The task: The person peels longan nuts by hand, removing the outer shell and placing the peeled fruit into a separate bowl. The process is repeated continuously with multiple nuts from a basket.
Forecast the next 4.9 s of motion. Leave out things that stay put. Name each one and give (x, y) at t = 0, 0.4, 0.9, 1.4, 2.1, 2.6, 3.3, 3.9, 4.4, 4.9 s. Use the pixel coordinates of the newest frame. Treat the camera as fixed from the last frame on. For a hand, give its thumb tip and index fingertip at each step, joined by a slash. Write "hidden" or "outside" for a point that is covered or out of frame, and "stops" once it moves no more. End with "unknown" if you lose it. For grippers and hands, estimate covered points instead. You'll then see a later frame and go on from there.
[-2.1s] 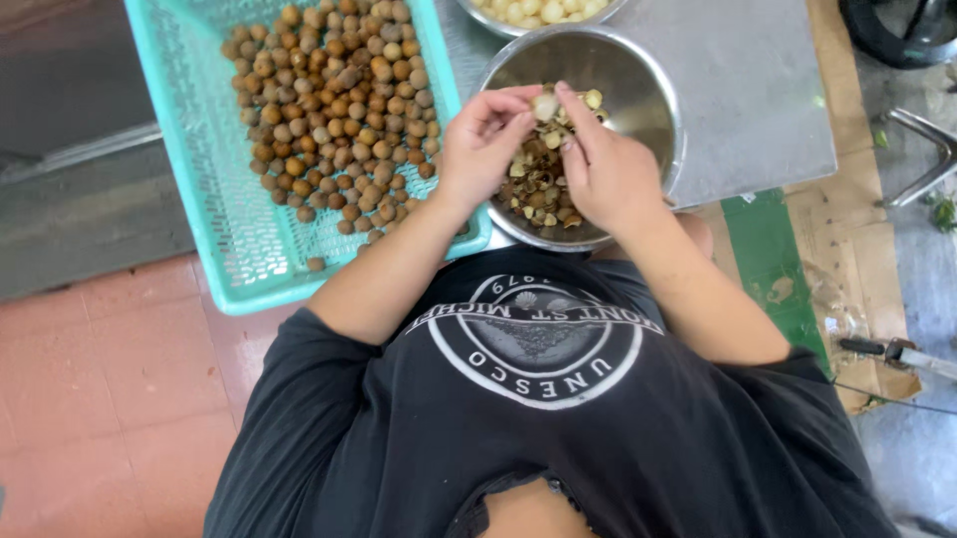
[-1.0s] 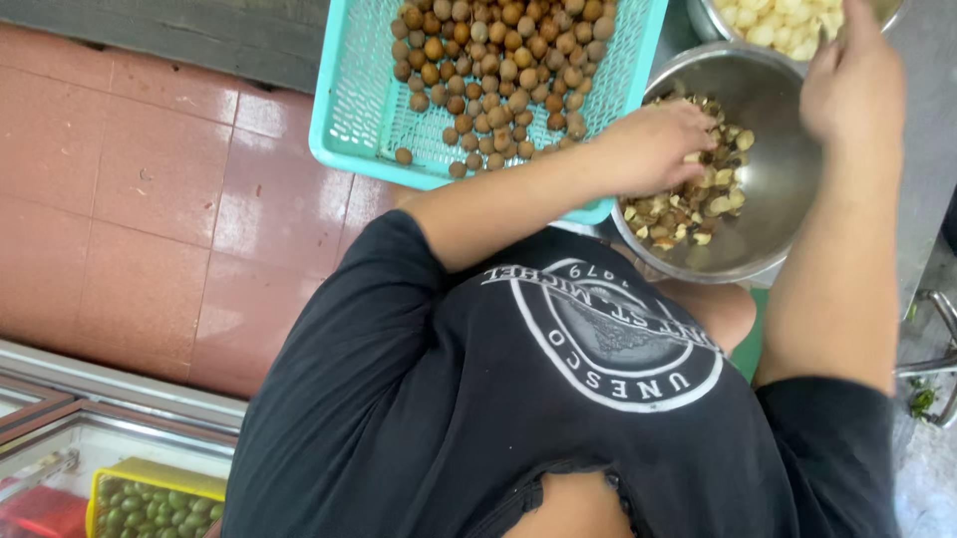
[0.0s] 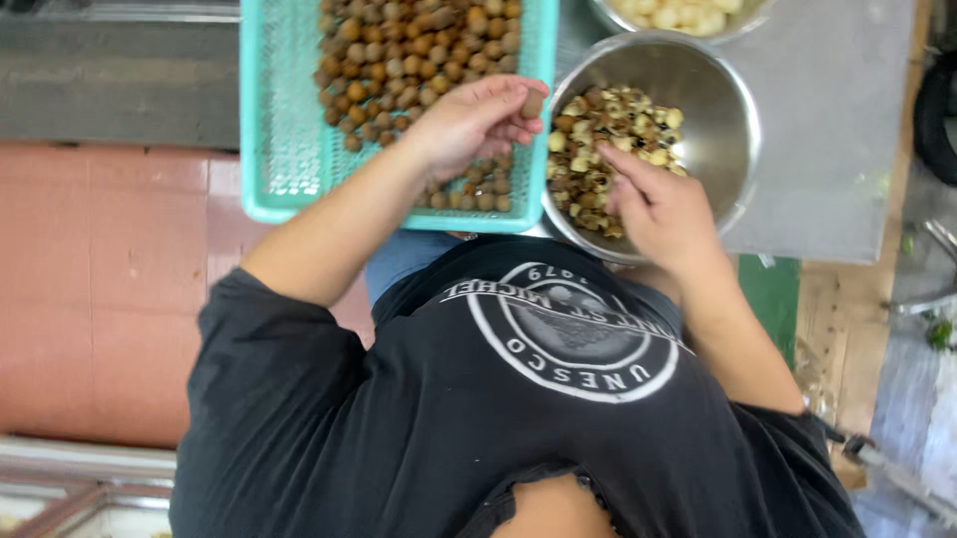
thin wooden pitting stick: (705, 164) (728, 204) (697, 184) (655, 162) (649, 153) (702, 215) (705, 217) (639, 181) (672, 158) (692, 174)
longan fruit: (531, 103) (626, 121) (626, 124) (625, 119) (628, 131) (596, 162) (616, 171) (611, 175) (634, 146) (620, 147)
left hand: (521, 93)/(541, 92) (613, 121)/(636, 109) (621, 131)/(638, 119) (616, 130)/(636, 98) (622, 147)/(640, 111) (619, 132)/(592, 175) (619, 157)/(603, 183) (615, 143)/(604, 179) (623, 150)/(632, 134) (626, 159)/(643, 132)
right hand: (621, 184)/(605, 149) (654, 165)/(645, 110) (650, 144)/(642, 111) (648, 163)/(659, 140) (652, 156)/(653, 150) (635, 181)/(655, 178) (639, 193)/(649, 192) (635, 182)/(635, 190) (661, 148)/(649, 157) (645, 157)/(645, 140)

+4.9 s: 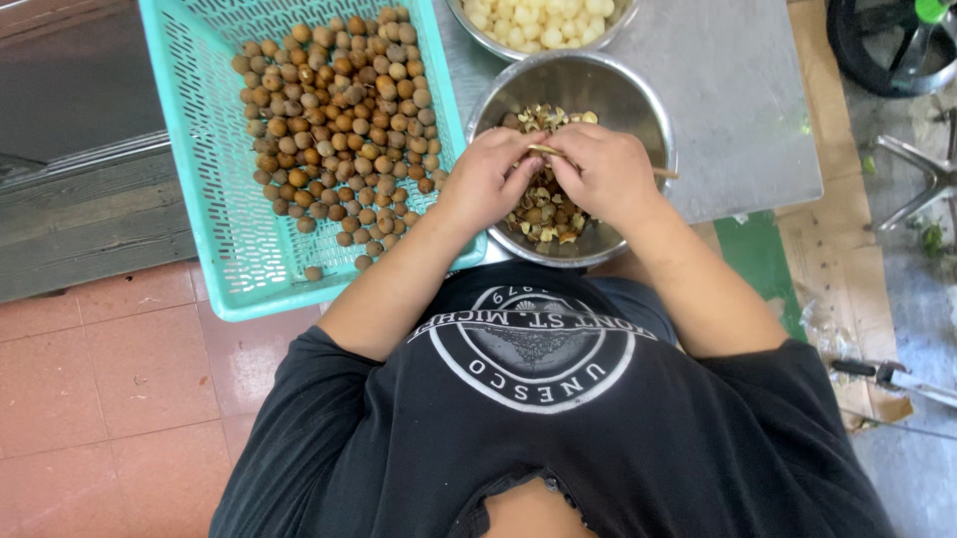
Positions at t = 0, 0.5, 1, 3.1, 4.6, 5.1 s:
thin wooden pitting stick: (601, 160) (597, 116) (628, 179) (590, 82) hidden (564, 154)
longan fruit: (529, 154) (548, 125) (554, 123) hidden hidden hidden
left hand: (539, 163)/(546, 135) (540, 138)/(549, 112) (543, 139)/(544, 110) (373, 132)/(376, 121) (557, 161)/(564, 162) (519, 116)/(541, 102)
right hand: (555, 156)/(549, 142) (577, 127)/(578, 127) (585, 159)/(576, 113) (606, 92)/(596, 57) (568, 120)/(559, 94) (562, 155)/(563, 140)

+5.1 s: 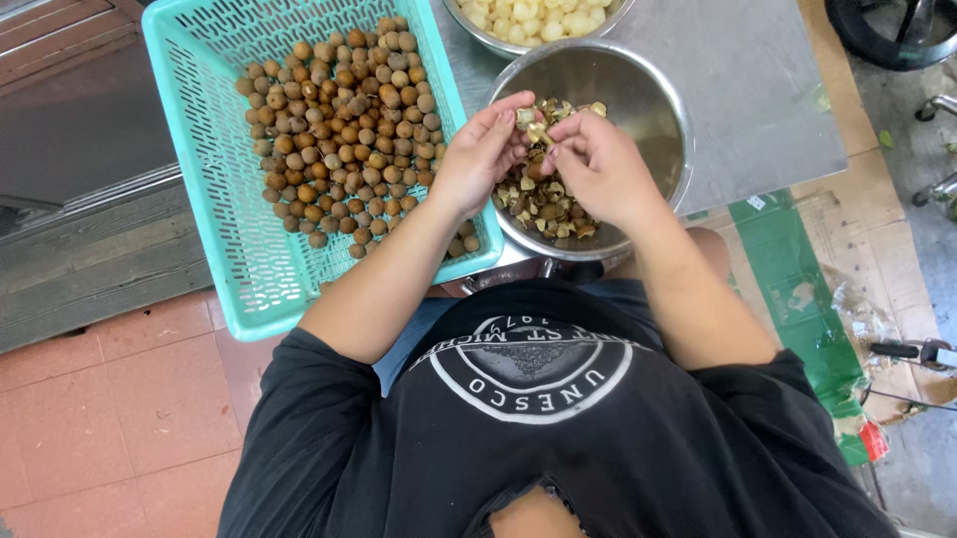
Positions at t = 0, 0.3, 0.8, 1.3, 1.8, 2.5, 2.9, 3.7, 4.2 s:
thin wooden pitting stick: (556, 146) (560, 140) (583, 167) (606, 178) (619, 183) (612, 177) (557, 172) (561, 160) (590, 128)
longan fruit: (525, 118) (529, 116) (525, 133) (523, 146) (526, 156) (522, 161) (523, 166) (521, 156) (545, 129)
left hand: (510, 112)/(531, 96) (514, 118)/(528, 97) (514, 124)/(528, 119) (524, 116)/(522, 149) (522, 131)/(529, 148) (521, 131)/(515, 175) (521, 130)/(516, 183) (515, 114)/(529, 179) (539, 143)/(543, 111)
right hand: (555, 147)/(555, 132) (560, 141)/(553, 130) (545, 152)/(548, 143) (546, 164)/(558, 159) (548, 172)/(559, 167) (543, 176)/(546, 171) (541, 178)/(541, 197) (544, 162)/(543, 184) (569, 135)/(562, 114)

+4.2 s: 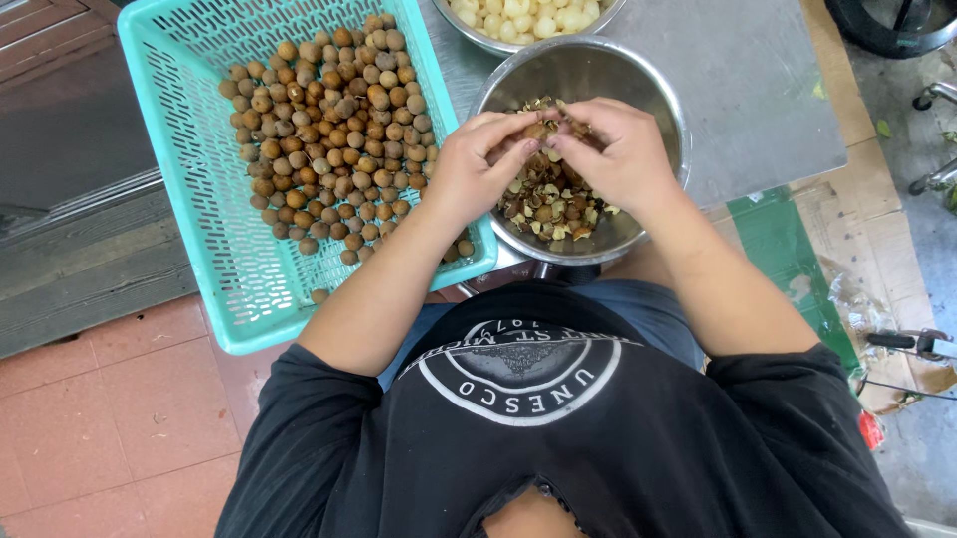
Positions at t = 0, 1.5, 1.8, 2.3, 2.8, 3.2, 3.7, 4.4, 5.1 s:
thin wooden pitting stick: (583, 131) (579, 113) (619, 163) (593, 168) (603, 159) (607, 158) (566, 143) hidden hidden
longan fruit: (538, 133) (531, 135) (534, 135) (529, 152) (525, 143) (525, 151) (541, 129) (527, 136) (504, 139)
left hand: (533, 147)/(535, 115) (525, 135)/(535, 113) (528, 142)/(528, 122) (520, 139)/(531, 131) (520, 148)/(527, 135) (514, 154)/(522, 139) (530, 139)/(534, 107) (522, 147)/(532, 130) (494, 139)/(501, 142)
right hand: (562, 138)/(555, 118) (560, 121)/(561, 101) (563, 154)/(540, 109) (555, 156)/(530, 137) (560, 159)/(527, 137) (562, 162)/(520, 144) (560, 137)/(541, 110) (543, 147)/(522, 121) (527, 154)/(501, 109)

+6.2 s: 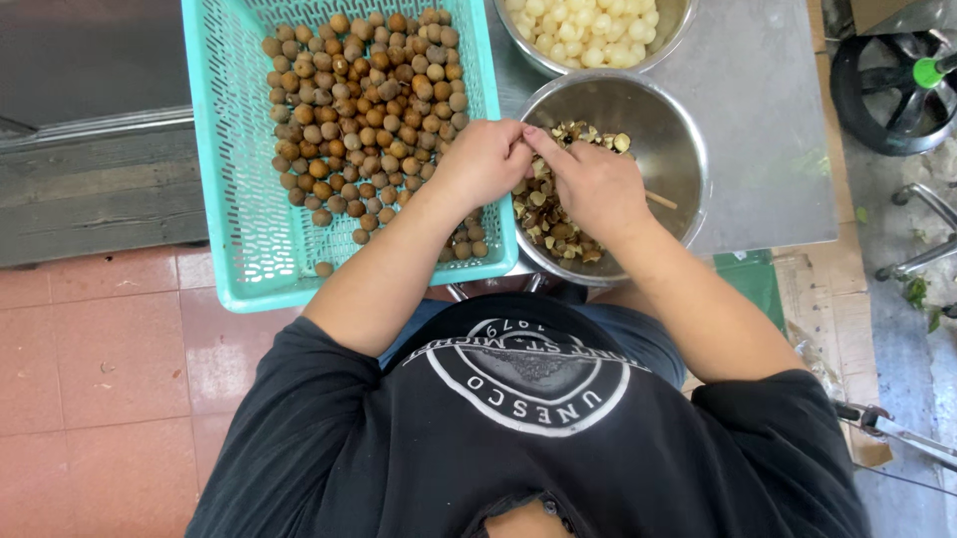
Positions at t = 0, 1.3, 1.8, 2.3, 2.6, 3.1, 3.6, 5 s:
thin wooden pitting stick: (621, 182) (650, 150) (604, 214) (611, 217) (599, 212) (587, 178) (672, 208) (614, 170)
longan fruit: hidden hidden hidden hidden (445, 78) (540, 135) (570, 144) (573, 170)
left hand: (525, 142)/(534, 145) (394, 93)/(393, 68) (355, 99)/(359, 78) (464, 108)/(461, 81) (459, 74)/(453, 64) (519, 137)/(540, 108) (559, 144)/(574, 128) (566, 158)/(575, 167)
right hand: (561, 169)/(529, 131) (636, 159)/(646, 165) (606, 217)/(594, 209) (608, 224)/(596, 213) (602, 218)/(587, 199) (572, 178)/(566, 125) (601, 185)/(589, 141) (593, 157)/(583, 123)

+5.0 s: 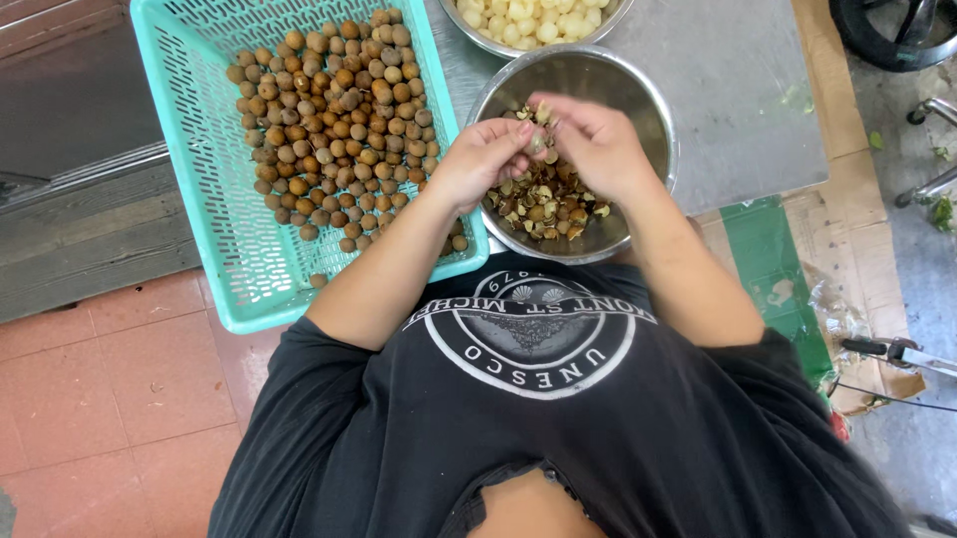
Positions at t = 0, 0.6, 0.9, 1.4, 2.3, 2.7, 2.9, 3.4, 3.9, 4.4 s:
thin wooden pitting stick: (576, 134) (559, 139) (555, 139) (544, 134) (609, 162) (611, 161) (567, 168) (553, 170) (564, 167) (554, 116)
longan fruit: (537, 142) (523, 115) (524, 115) (524, 118) (527, 130) (523, 151) (531, 162) (517, 159) (519, 146) (519, 106)
left hand: (527, 131)/(540, 139) (513, 118)/(522, 91) (514, 123)/(520, 92) (520, 130)/(517, 98) (523, 133)/(528, 117) (517, 130)/(517, 165) (529, 152)/(523, 167) (511, 134)/(526, 171) (513, 124)/(529, 146) (515, 123)/(520, 81)
right hand: (553, 125)/(538, 93) (559, 146)/(559, 127) (551, 139)/(547, 128) (539, 130)/(537, 122) (547, 142)/(554, 136) (543, 166)/(551, 160) (546, 173)/(545, 177) (537, 169)/(526, 186) (551, 166)/(540, 181) (533, 120)/(533, 98)

